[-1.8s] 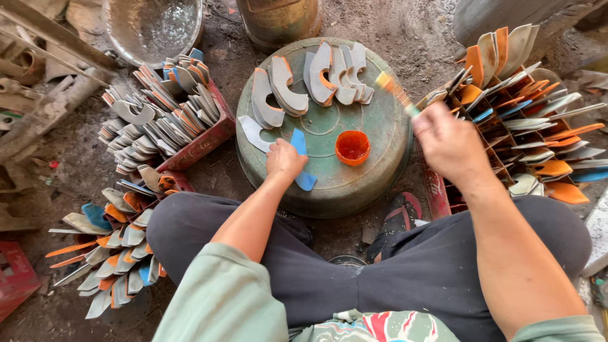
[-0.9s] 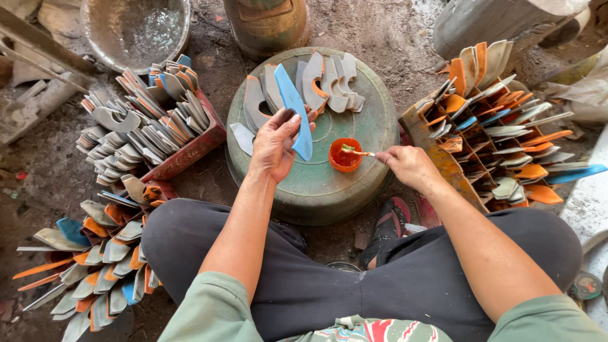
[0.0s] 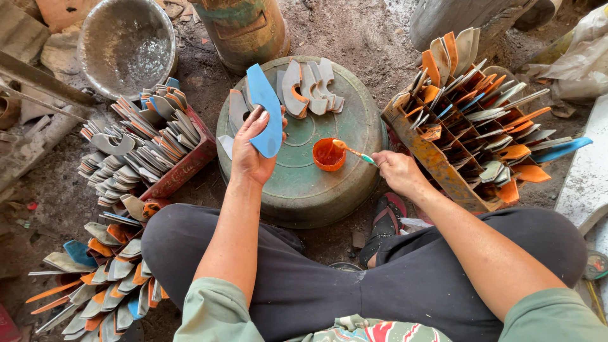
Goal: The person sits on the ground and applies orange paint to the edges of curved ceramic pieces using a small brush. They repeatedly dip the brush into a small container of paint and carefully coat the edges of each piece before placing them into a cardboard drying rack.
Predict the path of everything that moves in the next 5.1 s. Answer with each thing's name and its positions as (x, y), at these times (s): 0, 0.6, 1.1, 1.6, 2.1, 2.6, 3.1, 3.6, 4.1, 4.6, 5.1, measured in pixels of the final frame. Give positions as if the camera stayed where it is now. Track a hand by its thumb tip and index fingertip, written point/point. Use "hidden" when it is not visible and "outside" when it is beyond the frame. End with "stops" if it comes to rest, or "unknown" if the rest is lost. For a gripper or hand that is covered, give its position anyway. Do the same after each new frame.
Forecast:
blue curved flat piece: (269, 108) (268, 113) (272, 114) (280, 120) (303, 134) (280, 119) (282, 124) (301, 140) (303, 142) (302, 144) (311, 147)
orange-stained toothbrush: (356, 153) (347, 154) (349, 157) (350, 138) (367, 122) (346, 157) (356, 128) (332, 128) (328, 143) (346, 114) (335, 124)
left hand: (265, 114)/(269, 102) (264, 119)/(271, 104) (268, 121)/(274, 107) (275, 125)/(282, 111) (294, 138)/(304, 121) (272, 126)/(278, 106) (274, 129)/(281, 110) (293, 139)/(306, 121) (293, 142)/(308, 126) (291, 144)/(304, 130) (300, 150)/(315, 136)
right hand: (373, 159)/(373, 162) (364, 167)/(369, 166) (369, 158)/(368, 165) (369, 150)/(365, 157) (389, 134)/(376, 147) (362, 161)/(368, 164) (378, 137)/(364, 150) (361, 146)/(360, 132) (359, 145)/(353, 136) (367, 140)/(359, 130) (364, 141)/(356, 126)

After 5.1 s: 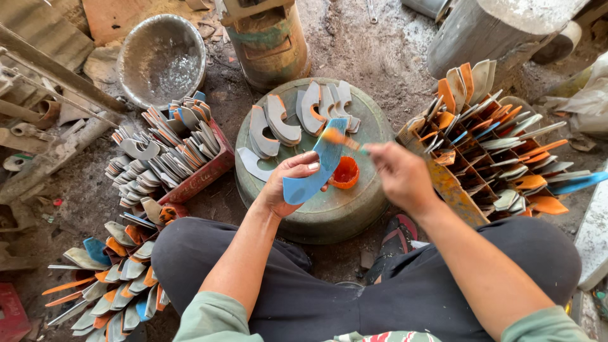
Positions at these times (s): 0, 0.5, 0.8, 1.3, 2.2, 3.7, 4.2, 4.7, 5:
blue curved flat piece: (325, 163) (325, 163) (322, 162) (315, 155) (281, 144) (308, 141) (296, 137) (284, 138) (282, 135)
orange-stained toothbrush: (349, 143) (337, 158) (356, 138) (349, 146) (347, 177) (353, 151) (350, 143) (358, 144) (330, 171)
left hand: (315, 166)/(329, 153) (313, 165)/(326, 155) (310, 163)/(324, 149) (306, 155)/(322, 136) (289, 152)/(279, 128) (319, 148)/(297, 133) (307, 146)/(286, 126) (295, 146)/(274, 125) (291, 143)/(271, 123)
right hand: (376, 160)/(369, 146) (365, 168)/(359, 158) (377, 156)/(372, 143) (376, 162)/(369, 150) (359, 175)/(364, 176) (368, 165)/(365, 179) (372, 163)/(369, 169) (375, 160)/(374, 167) (355, 184)/(355, 184)

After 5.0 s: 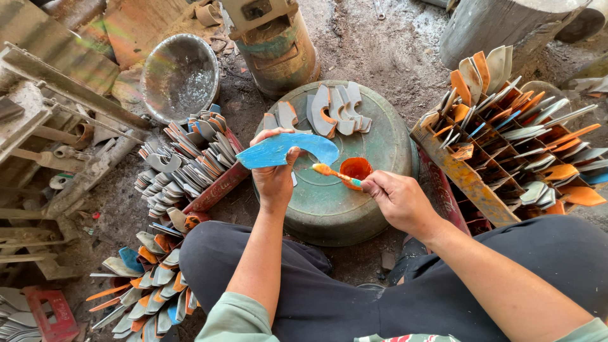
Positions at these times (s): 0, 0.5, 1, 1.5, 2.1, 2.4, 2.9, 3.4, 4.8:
blue curved flat piece: (288, 144) (275, 145) (279, 144) (288, 137) (291, 136) (295, 136) (310, 148) (330, 159) (314, 149)
orange-stained toothbrush: (339, 176) (362, 172) (358, 180) (376, 172) (378, 170) (379, 166) (369, 160) (353, 163) (366, 160)
left hand: (298, 151)/(277, 133) (275, 153)/(260, 122) (284, 148)/(259, 123) (295, 141)/(268, 125) (299, 141)/(273, 128) (305, 140)/(277, 126) (318, 152)/(296, 144) (341, 163)/(322, 149) (321, 155)/(296, 145)
right hand: (366, 187)/(366, 186) (376, 175)/(380, 172) (372, 175)/(381, 175) (392, 178)/(398, 184) (388, 185)/(391, 191) (394, 181)/(386, 190) (387, 178)/(385, 190) (368, 185)/(365, 192) (371, 183)/(377, 196)

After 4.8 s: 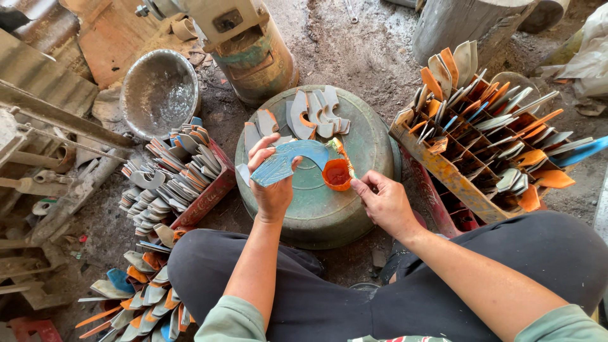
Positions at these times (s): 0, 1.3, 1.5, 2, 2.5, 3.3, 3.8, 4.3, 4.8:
blue curved flat piece: (293, 154) (293, 159) (292, 157) (282, 152) (294, 164) (305, 160) (320, 166) (312, 169) (270, 150)
orange-stained toothbrush: (346, 160) (334, 166) (333, 166) (337, 187) (331, 168) (352, 158) (369, 134) (348, 144) (342, 173)
left hand: (301, 159)/(273, 151) (305, 169)/(279, 150) (307, 165)/(278, 148) (294, 159)/(263, 143) (305, 177)/(283, 152) (315, 164)/(292, 154) (298, 158)/(298, 131) (294, 183)/(313, 144) (282, 166)/(266, 136)
right hand: (352, 183)/(360, 195) (348, 183)/(358, 182) (349, 187)/(359, 187) (353, 204)/(362, 202) (348, 185)/(358, 186) (343, 190)/(360, 176) (367, 165)/(365, 169) (355, 170)/(353, 177) (355, 178)/(362, 174)

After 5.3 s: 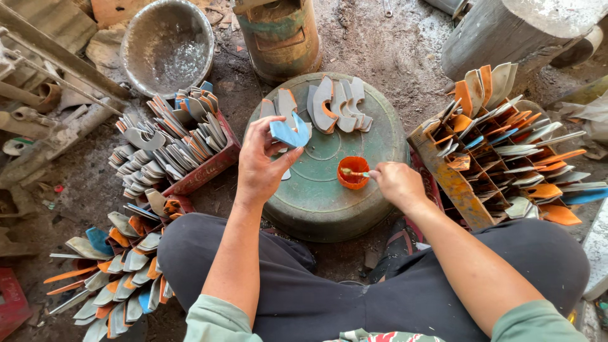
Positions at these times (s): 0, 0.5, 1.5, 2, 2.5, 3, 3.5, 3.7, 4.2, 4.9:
blue curved flat piece: (293, 134) (315, 125) (320, 143) (321, 147) (321, 151) (323, 153) (321, 156) (319, 154) (323, 157) (321, 159)
orange-stained toothbrush: (358, 174) (375, 169) (376, 165) (375, 164) (376, 156) (365, 150) (355, 157) (348, 167) (348, 169) (348, 173)
left hand: (301, 150)/(284, 120) (321, 143)/(307, 109) (324, 159)/(310, 127) (325, 162)/(312, 132) (322, 168)/(307, 137) (322, 174)/(310, 141) (320, 174)/(308, 143) (317, 172)/(302, 140) (318, 177)/(306, 145) (315, 179)/(305, 147)
right hand: (371, 173)/(378, 175) (393, 182)/(394, 188) (392, 176)/(385, 187) (391, 176)/(384, 185) (392, 175)/(382, 189) (379, 174)/(373, 186) (372, 179)/(372, 182) (371, 185)/(370, 188) (373, 188)/(373, 189) (370, 192)/(373, 192)

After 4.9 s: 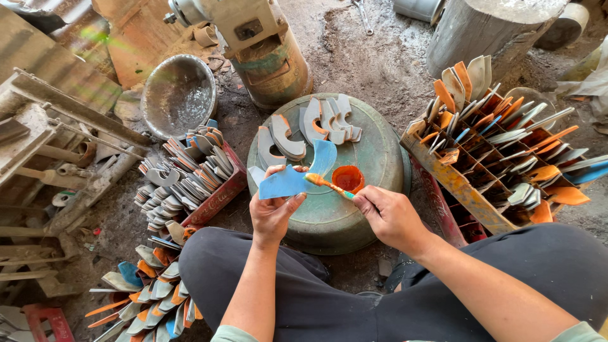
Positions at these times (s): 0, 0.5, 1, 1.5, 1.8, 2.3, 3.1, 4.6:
blue curved flat piece: (304, 178) (305, 180) (304, 181) (309, 180) (276, 181) (271, 177) (287, 175) (318, 189)
orange-stained toothbrush: (333, 187) (343, 164) (349, 158) (324, 191) (360, 153) (349, 179) (368, 169) (337, 178)
left hand: (302, 197)/(288, 170) (301, 200)/(285, 172) (302, 198)/(286, 170) (302, 195)/(291, 165) (262, 184)/(266, 160) (259, 181)/(269, 165) (273, 169)/(285, 159) (306, 180)/(320, 176)
right hand: (356, 201)/(359, 201) (364, 180)/(366, 182) (367, 176)/(369, 179) (348, 203)/(350, 202) (381, 175)/(382, 173) (361, 181)/(361, 180) (387, 183)/(380, 186) (358, 189)/(357, 184)

